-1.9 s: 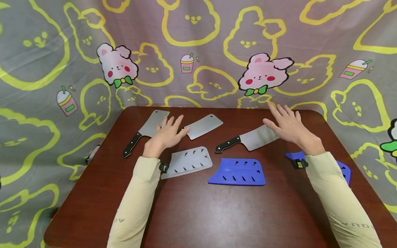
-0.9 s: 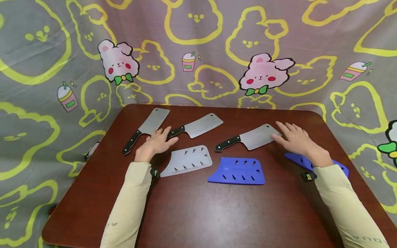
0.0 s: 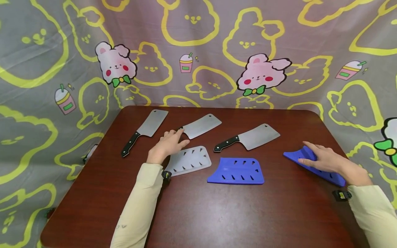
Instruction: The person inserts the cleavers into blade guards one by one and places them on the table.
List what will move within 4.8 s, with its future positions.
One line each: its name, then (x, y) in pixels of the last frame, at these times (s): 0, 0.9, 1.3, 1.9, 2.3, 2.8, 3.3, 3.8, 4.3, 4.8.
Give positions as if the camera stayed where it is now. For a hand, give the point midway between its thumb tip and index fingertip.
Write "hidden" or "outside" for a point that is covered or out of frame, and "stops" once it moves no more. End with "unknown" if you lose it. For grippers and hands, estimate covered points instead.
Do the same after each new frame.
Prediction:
steel cleaver with black handle: (249, 138) (249, 138) (249, 138) (248, 139) (248, 139) (247, 138) (244, 138) (230, 140) (210, 128) (200, 122)
blue slotted blade guard: (316, 166) hidden hidden (308, 148) (304, 140) (305, 133) (303, 127) (309, 125) (303, 121) (293, 122)
left hand: (186, 135) (216, 140) (222, 145) (223, 147) (224, 146) (222, 140) (222, 138) (204, 137) (178, 126) (165, 120)

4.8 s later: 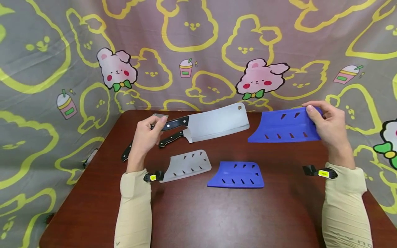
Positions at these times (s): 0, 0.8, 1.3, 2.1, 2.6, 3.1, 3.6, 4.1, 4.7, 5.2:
steel cleaver with black handle: (200, 125) (197, 118) (196, 117) (195, 116) (196, 114) (200, 117) (208, 134) (209, 143) (211, 136) (213, 136)
blue slotted blade guard: (287, 125) (282, 124) (276, 125) (273, 125) (273, 122) (277, 122) (289, 126) (279, 135) (275, 130) (278, 130)
left hand: (165, 124) (157, 120) (155, 120) (154, 121) (158, 119) (165, 120) (170, 132) (173, 138) (178, 129) (179, 129)
right hand: (307, 106) (304, 104) (299, 106) (296, 106) (298, 103) (304, 102) (314, 102) (302, 108) stops

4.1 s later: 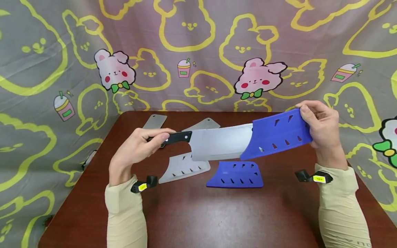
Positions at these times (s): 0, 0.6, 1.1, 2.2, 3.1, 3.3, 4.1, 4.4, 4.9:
steel cleaver with black handle: (207, 143) (208, 136) (210, 135) (228, 138) (245, 136) (246, 138) (249, 142) stops
blue slotted blade guard: (277, 134) (273, 129) (275, 129) (251, 137) (265, 136) (265, 137) (266, 141) stops
left hand: (171, 138) (176, 129) (177, 129) (199, 130) (218, 135) (220, 139) (225, 143) (225, 142) (220, 140)
right hand: (299, 107) (297, 104) (300, 105) (270, 115) (275, 118) (275, 121) (274, 129) stops

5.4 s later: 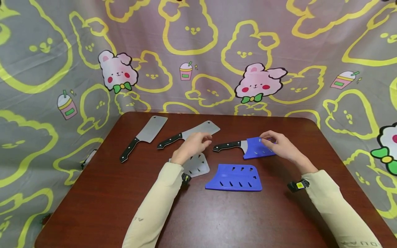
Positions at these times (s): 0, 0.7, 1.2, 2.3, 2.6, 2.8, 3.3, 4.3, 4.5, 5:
steel cleaver with black handle: (190, 134) (190, 134) (190, 134) (189, 135) (189, 136) (188, 137) (184, 135) (187, 132) (189, 129) (187, 123)
blue slotted blade guard: (236, 177) (236, 177) (236, 177) (237, 178) (235, 175) (235, 175) (237, 173) (255, 149) (258, 145) (264, 134)
left hand: (212, 140) (185, 138) (176, 140) (166, 145) (167, 147) (166, 150) (164, 147) (169, 135) (168, 134) (162, 129)
right hand: (261, 140) (246, 162) (244, 169) (246, 176) (247, 176) (248, 175) (250, 170) (263, 137) (267, 129) (283, 117)

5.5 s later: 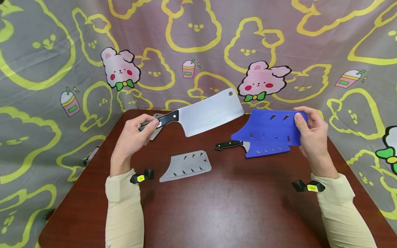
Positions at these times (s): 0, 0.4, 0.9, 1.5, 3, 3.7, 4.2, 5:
steel cleaver with black handle: (190, 118) (192, 118) (194, 118) (196, 117) (202, 141) (210, 141) (211, 141) (234, 145)
blue slotted blade guard: (270, 127) (270, 127) (272, 127) (272, 127) (282, 135) (274, 137) (275, 138) (255, 145)
left hand: (157, 125) (156, 125) (157, 125) (164, 121) (167, 142) (179, 139) (183, 139) (209, 141)
right hand: (296, 112) (297, 112) (298, 112) (299, 111) (308, 111) (299, 113) (298, 115) (275, 123)

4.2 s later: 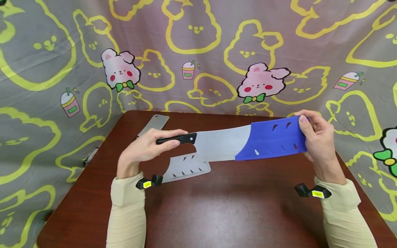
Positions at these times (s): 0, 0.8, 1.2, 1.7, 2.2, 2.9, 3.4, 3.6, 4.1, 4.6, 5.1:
steel cleaver with black handle: (210, 142) (233, 147) (236, 149) (240, 161) (240, 170) (241, 180) stops
blue slotted blade guard: (274, 139) (253, 146) (257, 148) (261, 160) (258, 170) (260, 181) (256, 184) stops
left hand: (183, 140) (209, 142) (212, 148) (217, 163) (217, 174) (215, 183) (205, 168) (198, 161) (175, 148) (152, 144) (139, 139)
right hand: (297, 117) (274, 124) (273, 128) (270, 140) (266, 152) (267, 165) (263, 160) (253, 160) (229, 162) (213, 162) (201, 160)

